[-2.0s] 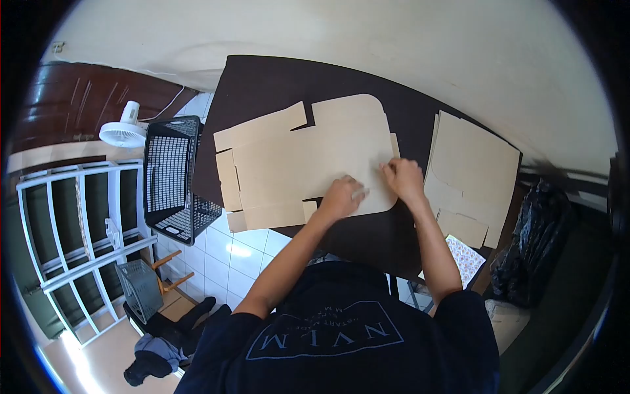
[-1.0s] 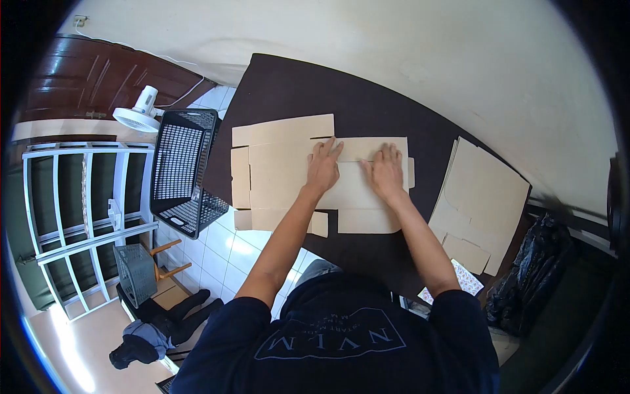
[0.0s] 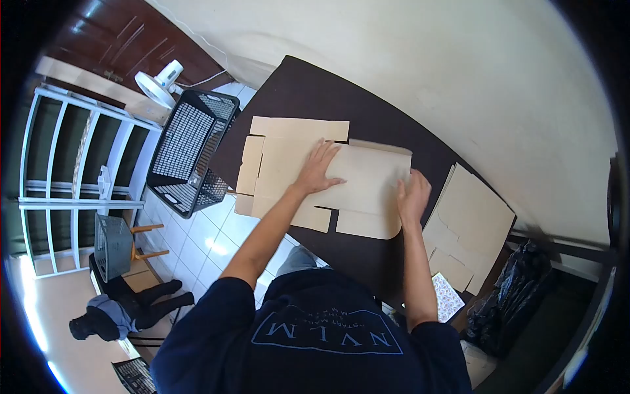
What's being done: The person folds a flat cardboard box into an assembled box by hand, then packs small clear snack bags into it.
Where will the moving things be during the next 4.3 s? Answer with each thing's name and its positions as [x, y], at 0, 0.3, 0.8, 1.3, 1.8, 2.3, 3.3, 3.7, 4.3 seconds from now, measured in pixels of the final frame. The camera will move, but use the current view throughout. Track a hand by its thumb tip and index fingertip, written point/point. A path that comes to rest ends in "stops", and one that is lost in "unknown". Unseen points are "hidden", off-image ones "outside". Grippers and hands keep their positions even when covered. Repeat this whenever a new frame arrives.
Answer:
brown cardboard box: [320, 179] [322, 179] [307, 173] [274, 169] [287, 167] [287, 166] [272, 170] stops
left hand: [343, 180]/[339, 145] [327, 186]/[337, 138] [321, 196]/[321, 177] [285, 184]/[295, 184] [286, 202]/[288, 177] [285, 199]/[282, 172] [248, 167]/[236, 160] [267, 185]/[265, 164] [264, 184]/[263, 164]
right hand: [400, 182]/[412, 170] [393, 220]/[412, 214] [384, 207]/[394, 197] [273, 196]/[283, 185] [298, 191]/[317, 176] [316, 178]/[337, 169] [304, 229]/[330, 217] [286, 200]/[306, 189] [294, 153]/[314, 140]

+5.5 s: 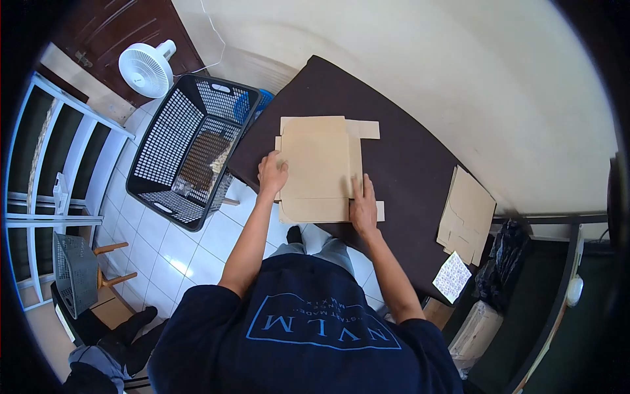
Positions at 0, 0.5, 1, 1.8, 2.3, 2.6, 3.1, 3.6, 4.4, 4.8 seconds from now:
brown cardboard box: [319, 169] [327, 168] [354, 175] [372, 183] [379, 184] [378, 186] [373, 182] [379, 183] [383, 182] [386, 182]
left hand: [286, 163]/[276, 151] [269, 173]/[263, 172] [285, 183]/[282, 184] [339, 252]/[335, 248] [334, 244]/[353, 229] [329, 246]/[326, 241] [304, 199]/[304, 178] [310, 189]/[319, 181] [328, 207]/[337, 201] [329, 208]/[345, 192]
right hand: [361, 200]/[360, 177] [373, 191]/[375, 183] [395, 198]/[389, 197] [393, 228]/[404, 223] [376, 260]/[376, 249] [376, 251]/[375, 248] [366, 241]/[367, 233] [366, 238]/[365, 229] [354, 230]/[355, 225] [333, 219]/[339, 203]

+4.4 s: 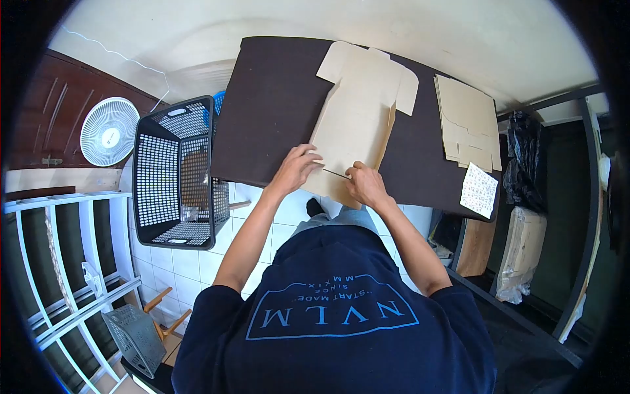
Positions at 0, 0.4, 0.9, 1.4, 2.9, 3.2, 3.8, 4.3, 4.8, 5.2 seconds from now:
left hand: [314, 169]/[320, 159] [315, 170]/[321, 147] [323, 195]/[326, 176] [335, 202]/[336, 182] [309, 162]/[309, 163] [324, 166]/[320, 159] [327, 182]/[317, 161] [340, 187]/[347, 156] [333, 180]/[338, 164] [335, 177]/[339, 170]
right hand: [351, 181]/[350, 176] [325, 179]/[326, 160] [335, 184]/[318, 156] [340, 202]/[317, 164] [366, 195]/[372, 185] [365, 189]/[375, 178] [368, 177]/[377, 167] [361, 184]/[359, 170] [361, 185]/[360, 173] [360, 181]/[354, 176]

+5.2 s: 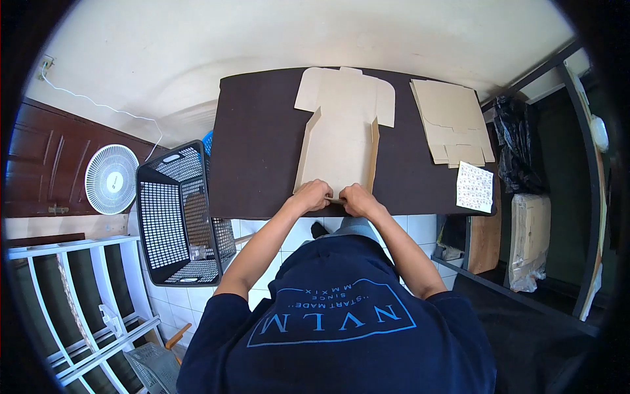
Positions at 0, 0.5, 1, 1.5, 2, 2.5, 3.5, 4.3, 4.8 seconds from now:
brown cardboard box: [341, 136] [345, 138] [340, 139] [337, 136] [336, 94] [342, 98] [284, 90] [242, 94] [242, 91]
left hand: [326, 203]/[328, 195] [321, 149]/[318, 147] [324, 124]/[318, 129] [312, 126]/[293, 124] [317, 73]/[295, 68] [314, 123]/[306, 115] [252, 122]/[248, 117] [210, 122]/[210, 117] [211, 123]/[209, 118]
right hand: [350, 203]/[344, 199] [377, 140]/[376, 143] [382, 118]/[386, 119] [387, 96]/[382, 95] [376, 63]/[375, 60] [375, 75]/[376, 76] [321, 64]/[321, 67] [271, 66]/[278, 70] [275, 54]/[281, 60]

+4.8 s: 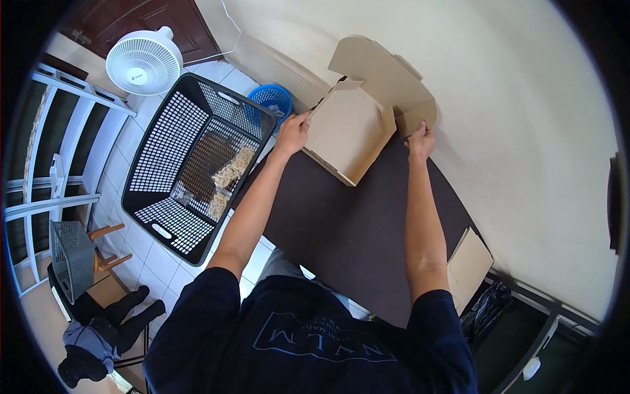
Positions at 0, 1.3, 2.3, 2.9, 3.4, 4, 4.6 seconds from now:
clear snack bag: [218, 204] [218, 204] [213, 202] [197, 209] [325, 267] [318, 277] [290, 277]
left hand: [307, 122]/[309, 111] [201, 197]/[199, 192] [213, 197]/[209, 194] [187, 201]/[185, 197] [310, 248]/[315, 243] [320, 261]/[319, 263] [282, 240]/[283, 247]
right hand: [421, 121]/[417, 128] [346, 207]/[343, 206] [301, 243]/[303, 245] [190, 208]/[199, 193] [333, 265]/[330, 253] [346, 277]/[344, 268] [313, 282]/[317, 284]

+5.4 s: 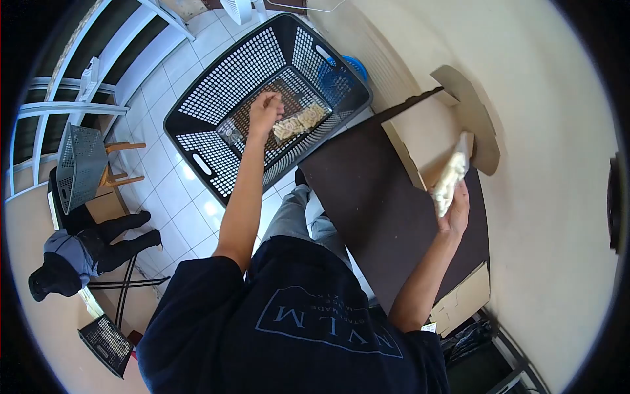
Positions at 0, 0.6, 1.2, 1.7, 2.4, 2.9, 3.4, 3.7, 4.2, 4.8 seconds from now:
clear snack bag: [450, 177] [433, 140] [416, 132] [412, 127] stops
clear snack bag: [311, 115] [313, 110] [314, 113] [303, 95] [331, 258] [293, 274] [233, 273] [212, 262] [180, 228] [440, 153]
left hand: [279, 96]/[280, 97] [318, 114]/[305, 105] [310, 119]/[303, 112] [305, 101]/[305, 92] [327, 267]/[332, 250] [287, 244]/[291, 245] [237, 252]/[244, 254] [207, 226]/[215, 235] [158, 196]/[176, 205] [247, 158]/[254, 156]
right hand: [453, 183]/[450, 167] [443, 141]/[442, 138] [409, 135]/[431, 142] [413, 146]/[416, 144] [333, 256]/[329, 246] [296, 261]/[293, 253] [245, 255]/[248, 252] [221, 254]/[225, 256] [220, 240]/[222, 216] [442, 156]/[445, 149]

